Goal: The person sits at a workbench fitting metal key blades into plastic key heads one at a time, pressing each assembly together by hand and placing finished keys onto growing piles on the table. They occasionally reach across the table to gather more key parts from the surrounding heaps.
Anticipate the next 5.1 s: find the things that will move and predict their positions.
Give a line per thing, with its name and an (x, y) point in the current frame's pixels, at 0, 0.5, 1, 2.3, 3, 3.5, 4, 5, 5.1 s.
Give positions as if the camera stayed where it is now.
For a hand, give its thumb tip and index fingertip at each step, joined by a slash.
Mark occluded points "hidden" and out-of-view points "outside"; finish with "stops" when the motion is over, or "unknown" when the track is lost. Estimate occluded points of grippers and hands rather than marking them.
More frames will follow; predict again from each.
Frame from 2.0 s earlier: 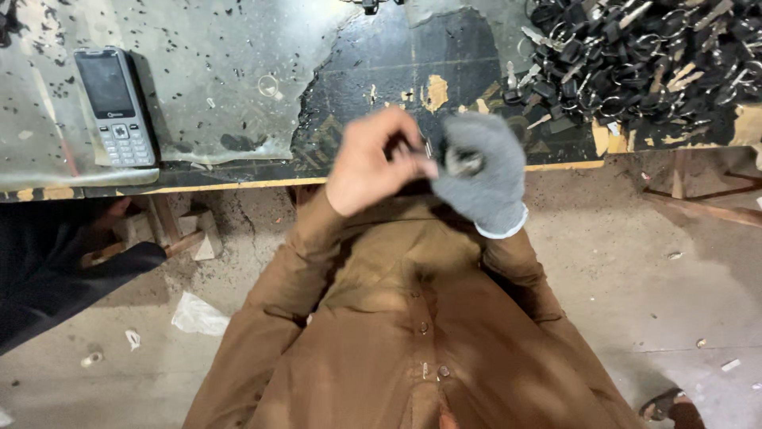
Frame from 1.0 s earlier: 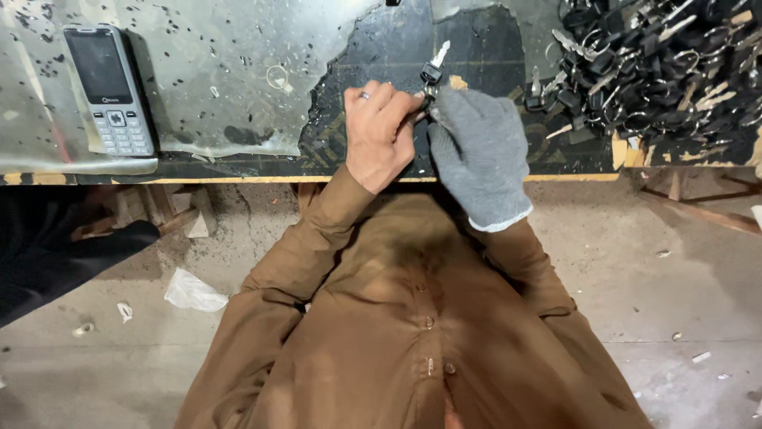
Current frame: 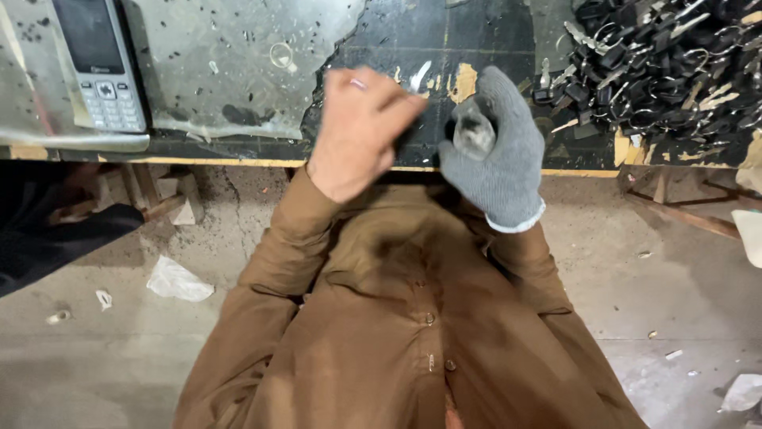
tape-wrapped trimming knife: (473, 129) (506, 92) (456, 110) (454, 118) hidden hidden (547, 156) (463, 130) (468, 125)
black-headed keys on a ring: (417, 83) (432, 77) (445, 72) (442, 62) (420, 62) (425, 66) hidden hidden hidden
left hand: (401, 120)/(422, 90) (433, 121)/(447, 104) (417, 102)/(429, 91) (414, 91)/(408, 45) (392, 91)/(389, 58) (396, 125)/(391, 84) unknown
right hand: (436, 123)/(473, 80) (469, 102)/(514, 45) (446, 117)/(456, 86) (441, 124)/(449, 92) (423, 130)/(426, 106) (410, 114)/(408, 84) (539, 156)/(575, 103) (455, 134)/(475, 100) (455, 130)/(475, 98)

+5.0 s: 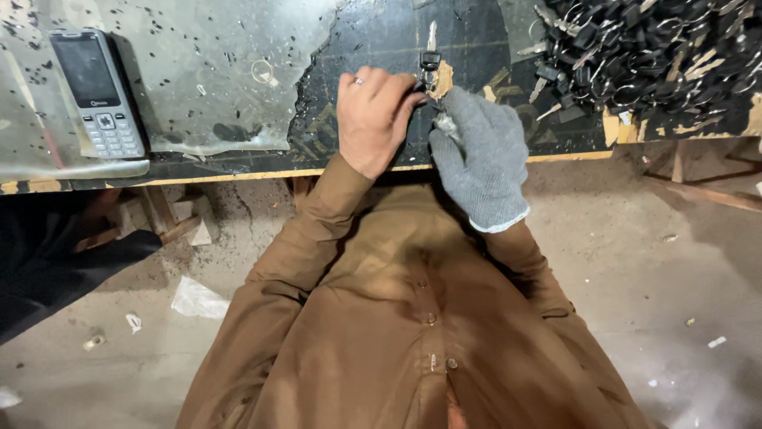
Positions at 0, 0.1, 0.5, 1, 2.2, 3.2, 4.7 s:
tape-wrapped trimming knife: (446, 125) (451, 120) hidden hidden (478, 113) (446, 114) hidden
right hand: (439, 130)/(453, 94) (439, 126)/(454, 92) (424, 112)/(425, 83) (422, 105)/(423, 79) (466, 121)/(491, 86) (433, 121)/(447, 84) (408, 94)/(419, 87)

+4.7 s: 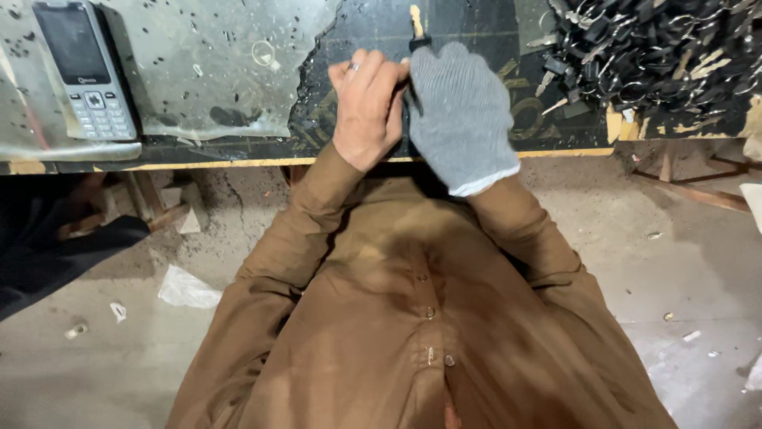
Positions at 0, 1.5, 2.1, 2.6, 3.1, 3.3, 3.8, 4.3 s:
tape-wrapped trimming knife: hidden hidden hidden (524, 120) (497, 125) (489, 134) (479, 90) (442, 96)
black-headed keys on a ring: (418, 42) (426, 55) (419, 60) hidden hidden hidden hidden hidden
black-headed keys on a ring: hidden hidden hidden hidden hidden hidden (446, 40) (431, 61)
left hand: (399, 92)/(409, 71) (403, 92)/(390, 44) (391, 107)/(389, 72) (394, 19)/outside outside (447, 99)/(483, 78) (415, 76)/(439, 51) (405, 93)/(415, 81)
right hand: (413, 82)/(424, 76) (422, 104)/(423, 71) (410, 115)/(408, 86) (498, 130)/(541, 77) (467, 140)/(516, 81) (442, 142)/(486, 105) (455, 96)/(489, 65) (437, 107)/(445, 70)

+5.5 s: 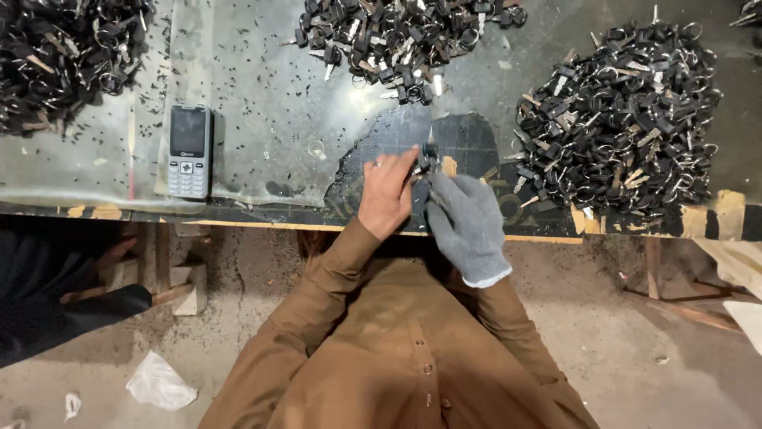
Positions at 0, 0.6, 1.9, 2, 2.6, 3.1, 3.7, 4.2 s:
tape-wrapped trimming knife: (437, 197) (432, 207) (435, 203) (436, 202) (435, 198) (435, 201) (438, 208) (490, 203)
black-headed keys on a ring: (426, 160) (412, 175) (418, 174) (415, 176) (422, 169) (412, 163) (417, 210) hidden
left hand: (407, 181)/(418, 153) (390, 192)/(397, 170) (406, 192)/(411, 178) (402, 195)/(403, 185) (406, 192)/(405, 178) (400, 184)/(405, 166) (402, 233)/(398, 189) (519, 124)/(542, 117)
right hand: (434, 204)/(437, 176) (426, 213)/(426, 186) (436, 204)/(449, 173) (432, 208)/(440, 184) (429, 202)/(433, 180) (427, 204)/(430, 184) (448, 206)/(437, 184) (471, 215)/(503, 173)

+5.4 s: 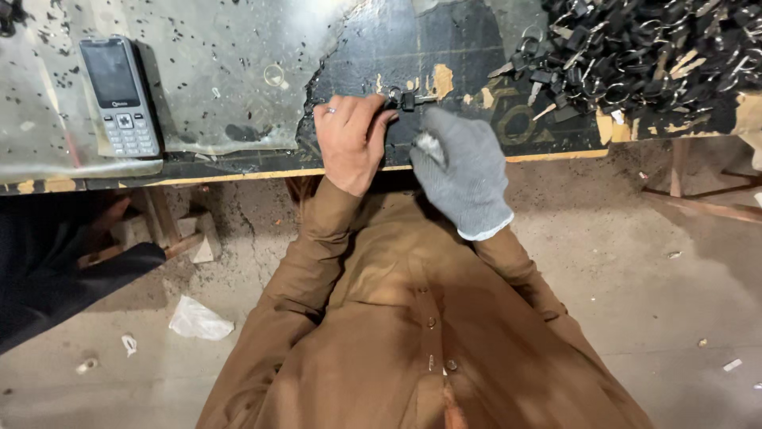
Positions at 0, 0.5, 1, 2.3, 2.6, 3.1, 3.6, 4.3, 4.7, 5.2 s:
tape-wrapped trimming knife: (430, 147) hidden hidden (406, 132) (442, 134) (496, 137) (477, 146) (430, 126) stops
black-headed keys on a ring: (401, 100) (390, 110) hidden (381, 100) (385, 100) hidden hidden hidden hidden hidden
black-headed keys on a ring: hidden hidden hidden hidden hidden hidden (418, 81) (413, 102) (408, 97) (409, 90)
left hand: (390, 113)/(384, 101) (381, 117)/(383, 107) (381, 119)/(385, 109) (355, 119)/(360, 95) (368, 133)/(356, 107) (356, 31)/outside (404, 114)/(419, 95) (390, 125)/(399, 109) (394, 116)/(393, 101) (396, 119)/(400, 106)
right hand: (416, 153)/(428, 137) (400, 126)/(405, 116) (399, 125)/(397, 102) (399, 139)/(400, 108) (383, 137)/(378, 107) (472, 157)/(504, 100) (446, 157)/(481, 124) (425, 129)/(431, 99) (418, 125)/(421, 96) (411, 121)/(412, 110)

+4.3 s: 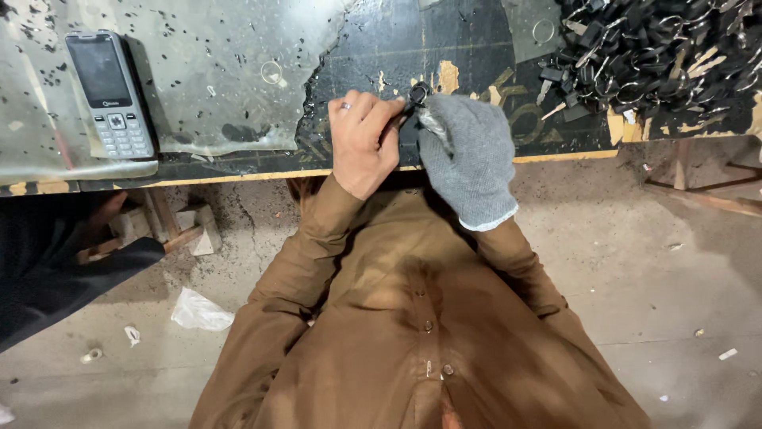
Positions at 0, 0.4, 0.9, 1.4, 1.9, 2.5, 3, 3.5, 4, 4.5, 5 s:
tape-wrapped trimming knife: (433, 125) (432, 119) (437, 123) (442, 126) hidden hidden (504, 147) (504, 148) (483, 105) hidden hidden
black-headed keys on a ring: (416, 98) (411, 93) (412, 85) (413, 78) (415, 82) (415, 82) hidden hidden hidden hidden hidden
black-headed keys on a ring: hidden hidden hidden hidden hidden hidden hidden hidden (435, 75) (416, 86) (415, 76)
left hand: (392, 122)/(401, 106) (396, 112)/(395, 97) (398, 115)/(402, 102) (397, 98)/(398, 84) (395, 115)/(382, 72) (386, 130)/(379, 94) (351, 2)/outside (483, 6)/outside (422, 106)/(442, 84) (403, 126)/(417, 110) (412, 118)/(415, 107)
right hand: (428, 128)/(436, 97) (421, 123)/(425, 94) (414, 119)/(415, 107) (433, 131)/(437, 100) (404, 120)/(403, 96) (398, 127)/(396, 99) (521, 134)/(533, 91) (466, 159)/(507, 115) (460, 110)/(504, 64) (433, 128)/(431, 102) (427, 123)/(425, 106)

